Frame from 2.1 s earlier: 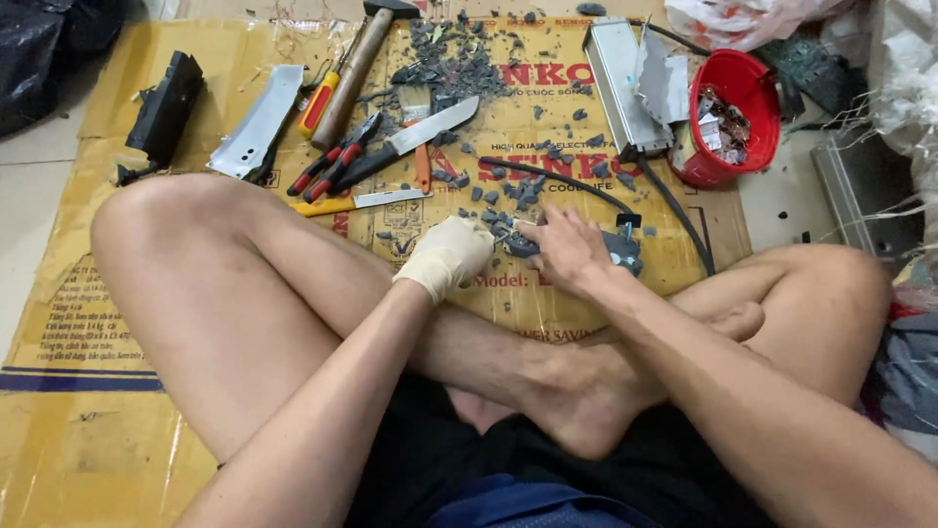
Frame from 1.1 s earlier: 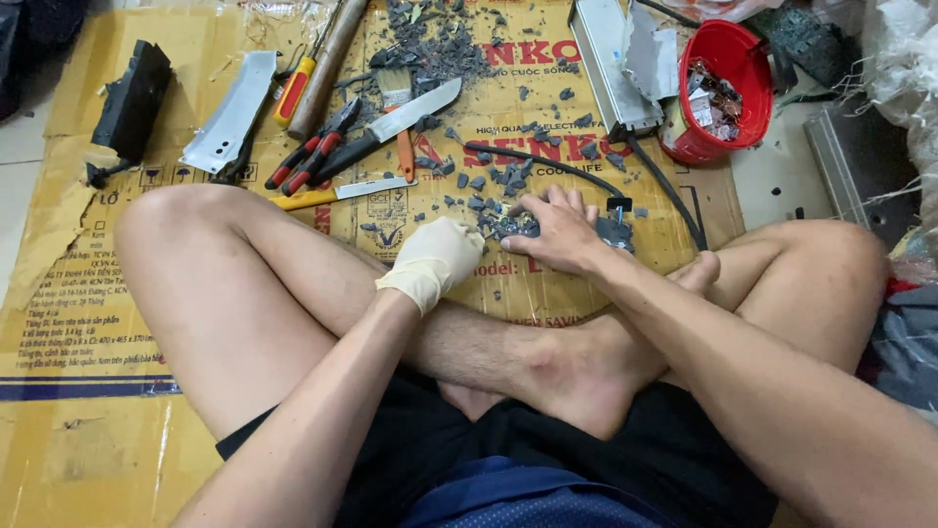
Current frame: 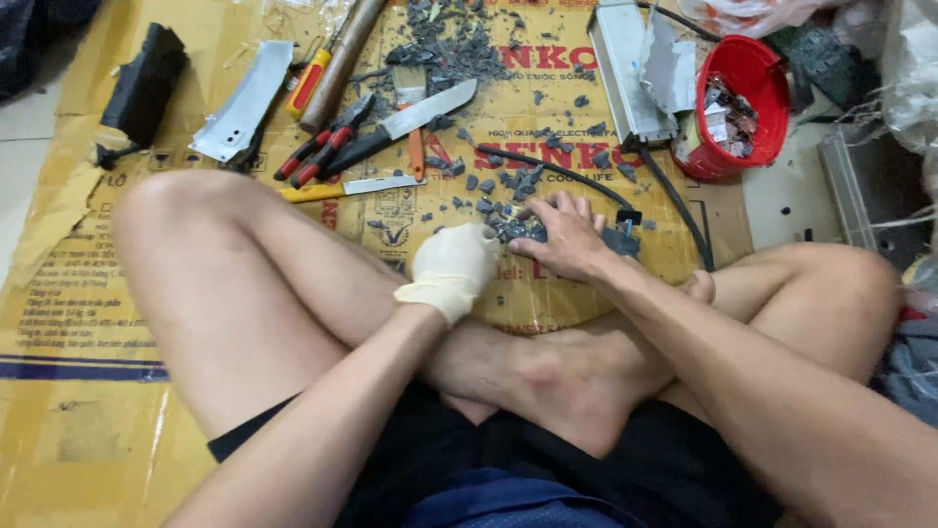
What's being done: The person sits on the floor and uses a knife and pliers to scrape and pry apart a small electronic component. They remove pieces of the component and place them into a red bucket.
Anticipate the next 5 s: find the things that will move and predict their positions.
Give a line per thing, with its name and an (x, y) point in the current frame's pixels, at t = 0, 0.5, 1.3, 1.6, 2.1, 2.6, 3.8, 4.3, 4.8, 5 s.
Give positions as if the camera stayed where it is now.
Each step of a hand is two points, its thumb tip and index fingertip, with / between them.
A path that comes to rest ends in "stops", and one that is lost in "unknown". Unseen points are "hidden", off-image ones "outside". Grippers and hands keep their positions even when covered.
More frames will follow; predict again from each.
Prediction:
left hand: (490, 245)/(490, 254) (490, 244)/(493, 238) (477, 244)/(489, 244) (491, 237)/(480, 232) (498, 244)/(493, 255) (473, 224)/(479, 237) (499, 225)/(502, 244) (466, 249)/(472, 254) (476, 244)/(479, 238) (496, 230)/(493, 227)
right hand: (512, 245)/(519, 221) (515, 238)/(521, 215) (511, 242)/(521, 219) (514, 243)/(521, 221) (517, 240)/(522, 218) (514, 238)/(520, 216) (519, 238)/(524, 216) (527, 258)/(537, 215) (520, 244)/(552, 211) (523, 245)/(552, 217)

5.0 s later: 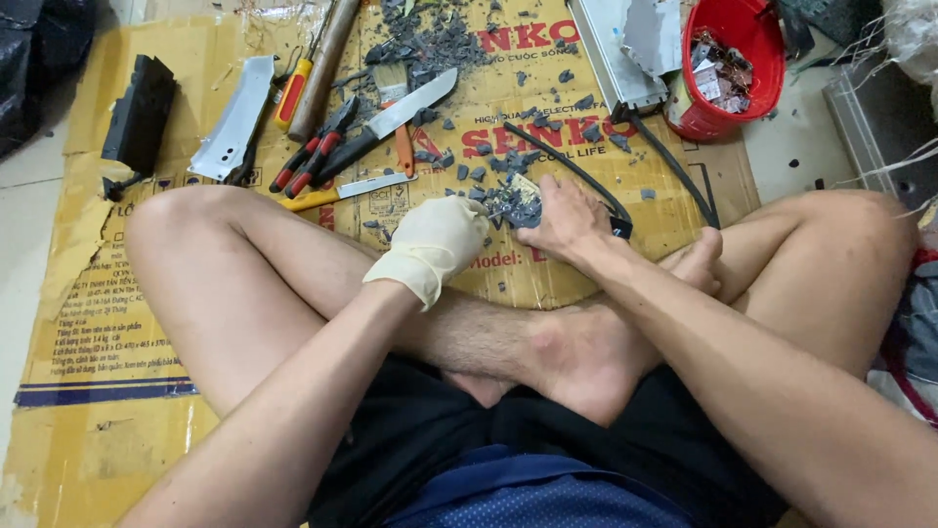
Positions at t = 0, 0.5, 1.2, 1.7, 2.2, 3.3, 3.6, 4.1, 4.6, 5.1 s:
left hand: (484, 220)/(484, 217) (470, 215)/(479, 221) (473, 225)/(483, 228) (500, 218)/(498, 222) (493, 225)/(498, 238) (506, 227)/(506, 237) (493, 217)/(494, 231) (412, 203)/(419, 204) (379, 170)/(367, 166) (333, 154)/(321, 170)
right hand: (518, 232)/(547, 200) (517, 233)/(546, 201) (517, 233)/(550, 197) (522, 236)/(552, 200) (523, 233)/(555, 201) (526, 234)/(555, 200) (512, 228)/(549, 198) (471, 217)/(473, 197) (500, 209)/(508, 206) (514, 210)/(514, 203)

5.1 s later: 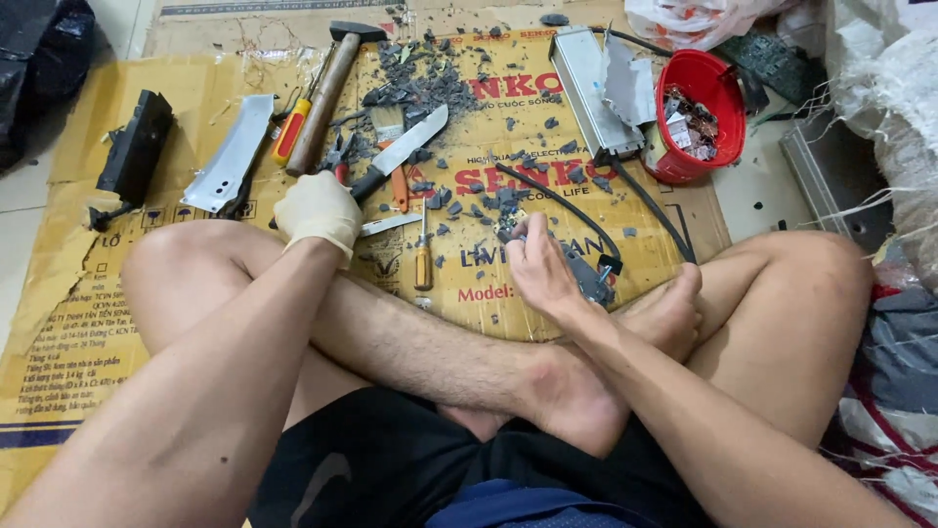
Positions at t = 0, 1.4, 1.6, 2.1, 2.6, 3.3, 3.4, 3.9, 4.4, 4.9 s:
small yellow-handled knife: (366, 229) (509, 222) (521, 224) (521, 219) (522, 217) (513, 220) (498, 225) (525, 216) stops
left hand: (345, 181)/(330, 195) (512, 211)/(516, 200) (517, 215)/(524, 200) (524, 215)/(525, 198) (513, 216)/(522, 198) (512, 224)/(514, 211) (499, 226)/(502, 209) (522, 219)/(527, 215) (510, 231)/(522, 222) (521, 214)/(519, 208)
right hand: (519, 241)/(518, 234) (537, 205)/(533, 209) (537, 208)/(537, 210) (534, 211)/(534, 210) (535, 211)/(532, 209) (528, 213)/(527, 210) (526, 213)/(525, 210) (541, 207)/(541, 212) stops

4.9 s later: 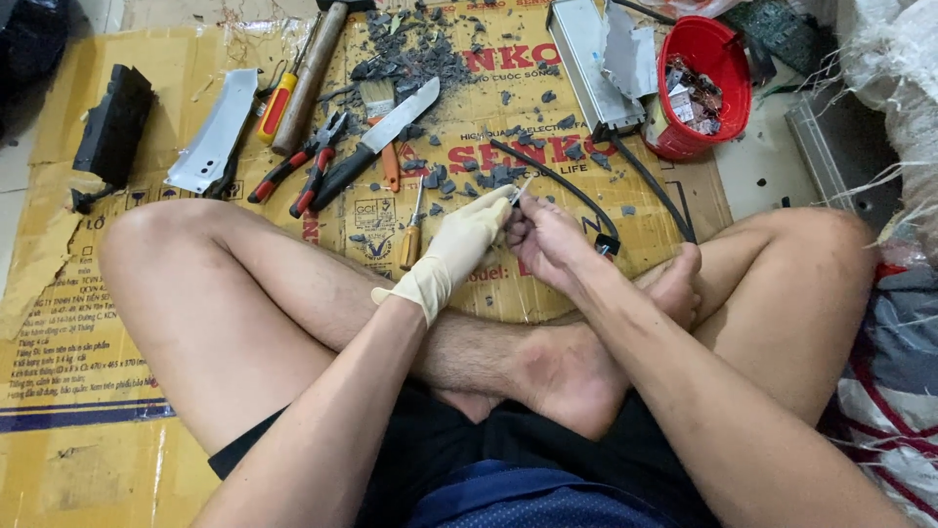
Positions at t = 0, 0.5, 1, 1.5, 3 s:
gray potted circuit module with black cable: (556, 243) (556, 243) (556, 243) (556, 243) (571, 221)
small yellow-handled knife: (511, 204) (512, 203) (413, 188) (448, 218) (449, 240)
left hand: (509, 198)/(508, 192) (501, 205)/(512, 197) (429, 191)/(426, 187) (446, 225)/(443, 212) (477, 259)/(486, 264)
right hand: (523, 192)/(527, 199) (525, 190)/(527, 200) (530, 199)/(530, 197) (650, 104)/(639, 106) (515, 252)/(520, 214)

